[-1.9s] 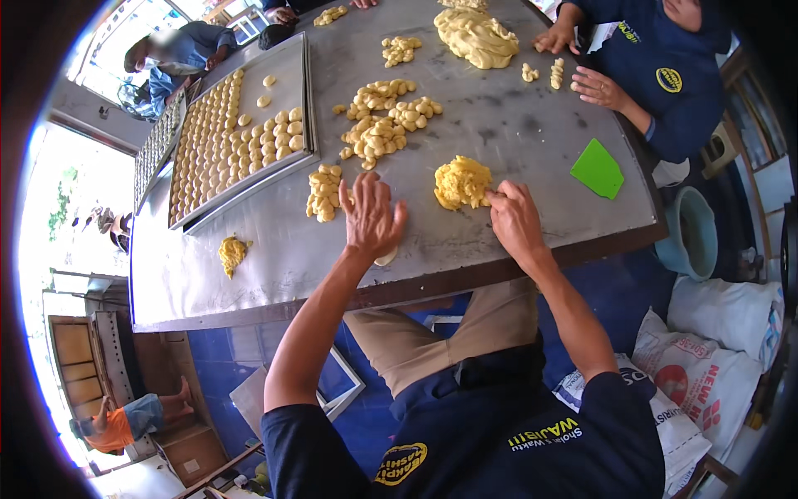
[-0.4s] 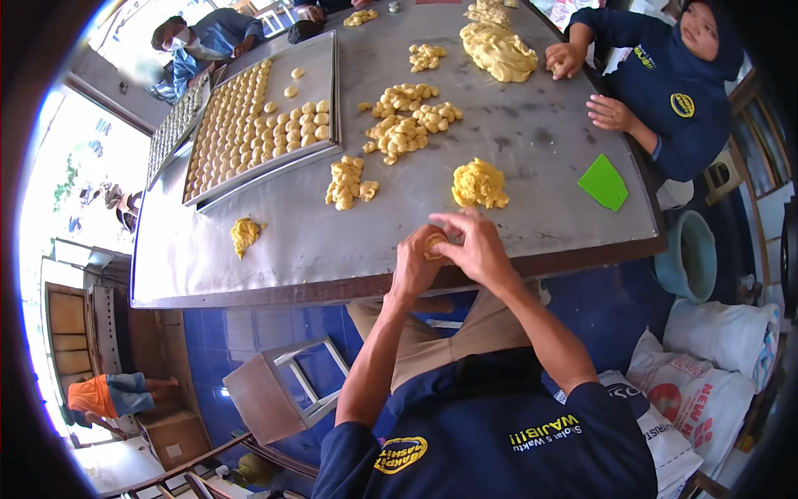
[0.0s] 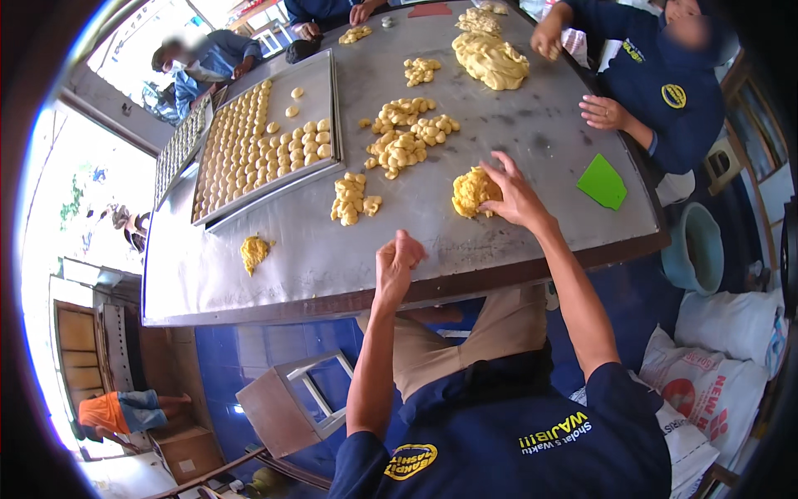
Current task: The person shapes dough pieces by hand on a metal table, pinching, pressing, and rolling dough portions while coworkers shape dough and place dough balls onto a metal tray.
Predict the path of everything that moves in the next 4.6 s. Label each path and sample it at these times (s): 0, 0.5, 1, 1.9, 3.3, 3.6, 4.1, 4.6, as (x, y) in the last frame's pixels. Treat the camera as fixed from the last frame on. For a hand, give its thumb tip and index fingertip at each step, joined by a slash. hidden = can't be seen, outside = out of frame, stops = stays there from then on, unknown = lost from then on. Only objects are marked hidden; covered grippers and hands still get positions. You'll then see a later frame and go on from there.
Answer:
left hand: (401, 230)/(420, 249) (413, 244)/(412, 242) (380, 204)/(384, 213) (376, 199)/(372, 192) (406, 237)/(392, 228) (417, 202)/(402, 184) (412, 213)/(403, 206) (398, 240)/(388, 235)
right hand: (484, 195)/(483, 160) (498, 218)/(497, 199) (495, 209)/(495, 196) (482, 156)/(470, 151) (510, 199)/(501, 192) (525, 204)/(518, 191) (494, 244)/(475, 233) (472, 260)/(451, 247)

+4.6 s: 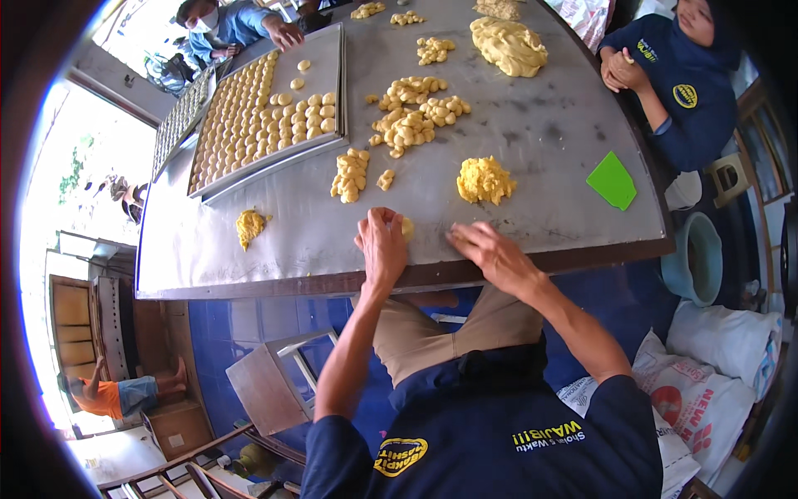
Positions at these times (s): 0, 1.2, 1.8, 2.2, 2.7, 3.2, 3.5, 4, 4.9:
small pale dough piece: (405, 227) (450, 229) (441, 214) (444, 217) (456, 226) (426, 208) hidden hidden (401, 247)
left hand: (400, 218)/(390, 213) (464, 230)/(455, 214) (459, 213)/(445, 206) (463, 215)/(447, 208) (464, 225)/(456, 218) (436, 201)/(437, 207) (432, 199)/(437, 197) (417, 224)/(417, 214) (397, 246)/(401, 218)
right hand: (476, 246)/(455, 230) (444, 224)/(445, 189) (502, 186)/(500, 175) (505, 178)/(503, 167) (456, 218)/(452, 185) (499, 201)/(504, 164) (501, 200)/(508, 169) (501, 207)/(507, 177) (493, 199)/(511, 162)

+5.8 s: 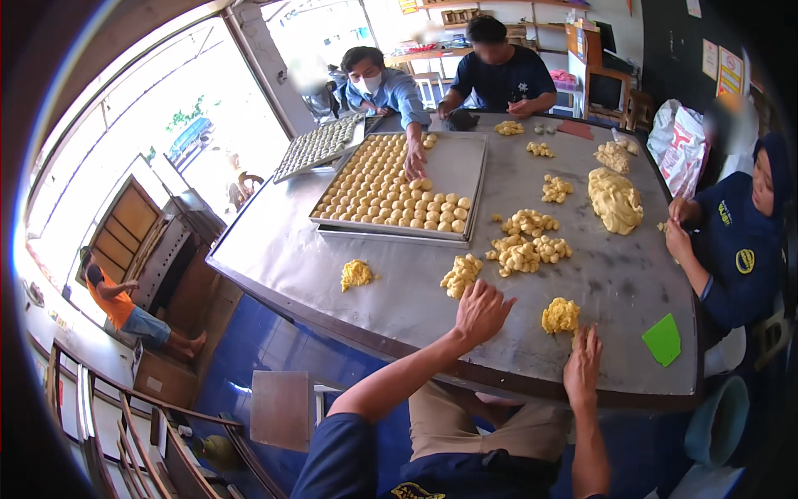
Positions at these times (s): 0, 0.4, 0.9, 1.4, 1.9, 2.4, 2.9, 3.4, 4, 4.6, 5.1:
small pale dough piece: (494, 318) (496, 330) (495, 329) (494, 327) (510, 327) (529, 341) (517, 346) (519, 348) (481, 339) (483, 335) (482, 345)
left hand: (510, 310)/(497, 306) (519, 301)/(512, 288) (501, 297)/(493, 287) (490, 320)/(486, 314) (509, 319)/(503, 312) (527, 329)/(529, 320) (517, 348)/(514, 331) (528, 352)/(522, 346) (482, 319)/(491, 327) (485, 309)/(483, 306) (476, 343)/(482, 332)
right hand: (579, 349)/(586, 325) (579, 337)/(580, 323) (592, 341)/(595, 317) (588, 337)/(584, 328) (583, 362)/(582, 340) (537, 340)/(535, 324) (521, 345)/(517, 336) (521, 344)/(522, 317) (568, 332)/(577, 305) (568, 338)/(581, 313) (565, 340)/(585, 313)

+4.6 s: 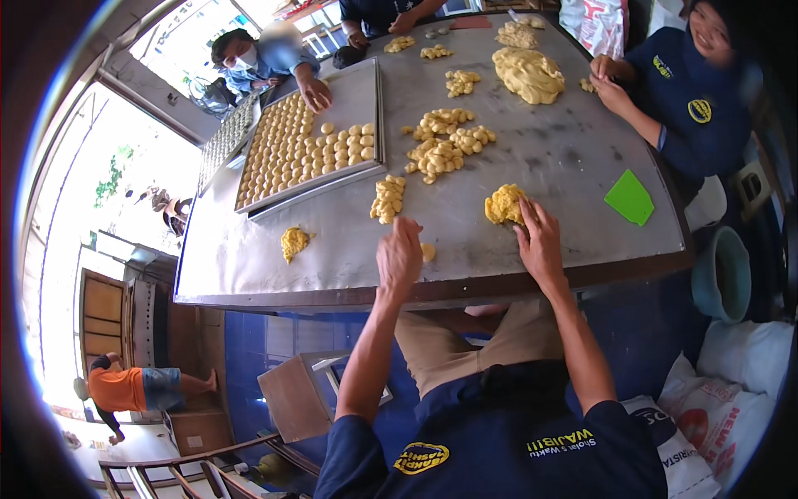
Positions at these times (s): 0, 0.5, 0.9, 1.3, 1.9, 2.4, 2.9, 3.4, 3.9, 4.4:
small pale dough piece: hidden hidden hidden hidden hidden (363, 222) (396, 239) (432, 258) (445, 250) (459, 242)
left hand: (418, 225)/(416, 222) (425, 263)/(427, 249) (375, 188)/(371, 173) (374, 197)/(369, 201) (360, 196)/(359, 202) (354, 214)/(356, 210) (425, 239)/(419, 232) (446, 212)/(432, 202) (437, 229)/(428, 220) (446, 229)/(448, 230)
right hand: (519, 225)/(523, 195) (517, 228)/(527, 193) (503, 219)/(503, 203) (528, 219)/(530, 201) (523, 236)/(523, 210) (526, 235)/(523, 211) (528, 224)/(524, 216) (540, 229)/(534, 207) (540, 220)/(534, 209) (547, 236)/(540, 217)

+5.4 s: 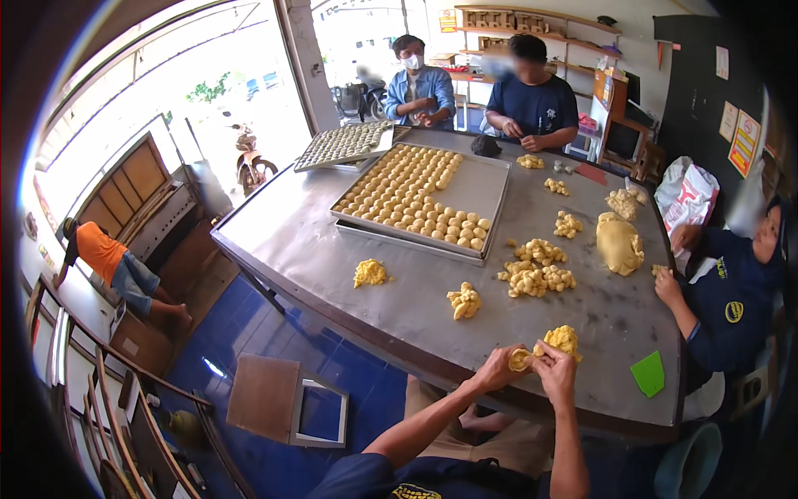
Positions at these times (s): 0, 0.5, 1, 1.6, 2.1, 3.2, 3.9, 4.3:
small pale dough piece: (519, 359) (515, 351) (501, 350) (485, 349) (483, 261) hidden hidden hidden
left hand: (527, 367)/(524, 356) (528, 345)/(522, 349) (504, 357)/(505, 351) (502, 307)/(495, 309) (467, 303)/(474, 278) (521, 321)/(513, 311) (503, 338)/(497, 329) (497, 331)/(493, 330)
right hand: (525, 357)/(533, 341) (564, 352)/(573, 335) (562, 367)/(573, 349) (568, 364)/(575, 349) (568, 361)/(577, 339) (578, 363)/(575, 353) (583, 365)/(582, 354) (584, 380)/(585, 362)

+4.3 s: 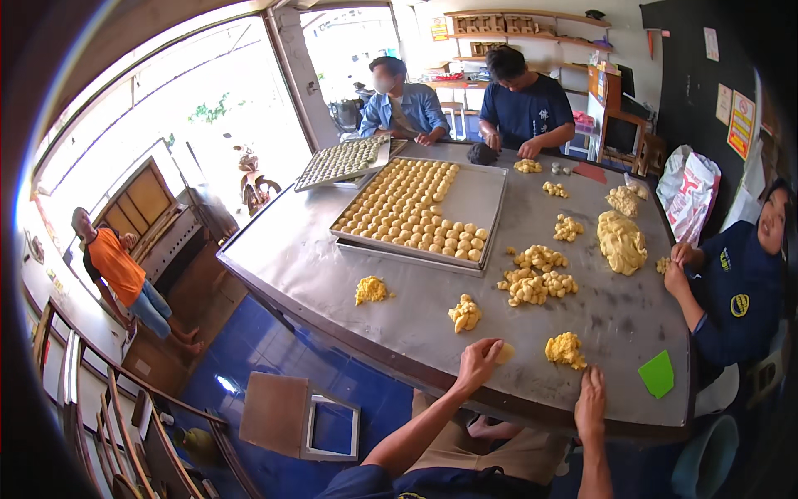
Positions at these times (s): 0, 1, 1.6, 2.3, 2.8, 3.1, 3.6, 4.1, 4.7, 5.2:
small pale dough piece: (503, 353) (525, 367) (519, 359) (491, 354) (486, 361) (485, 369) (450, 210) stops
small pale dough piece: hidden hidden hidden hidden hidden hidden (463, 306) (477, 331) (495, 363) hidden
left hand: (499, 340)/(495, 339) (525, 373)/(524, 359) (528, 349)/(528, 361) (496, 345)/(494, 340) (506, 320)/(500, 320) (487, 358)/(488, 350) (467, 297)/(462, 289) (493, 352)/(492, 346) (523, 334)/(516, 317) (517, 330)/(505, 317)
right hand: (590, 384)/(590, 367) (528, 371)/(527, 361) (570, 348)/(578, 331) (568, 367)/(576, 350) (569, 369)/(576, 352) (571, 369)/(578, 351) (564, 363)/(572, 344) (580, 364)/(581, 348) (590, 360)/(590, 348) (587, 363)/(590, 348)

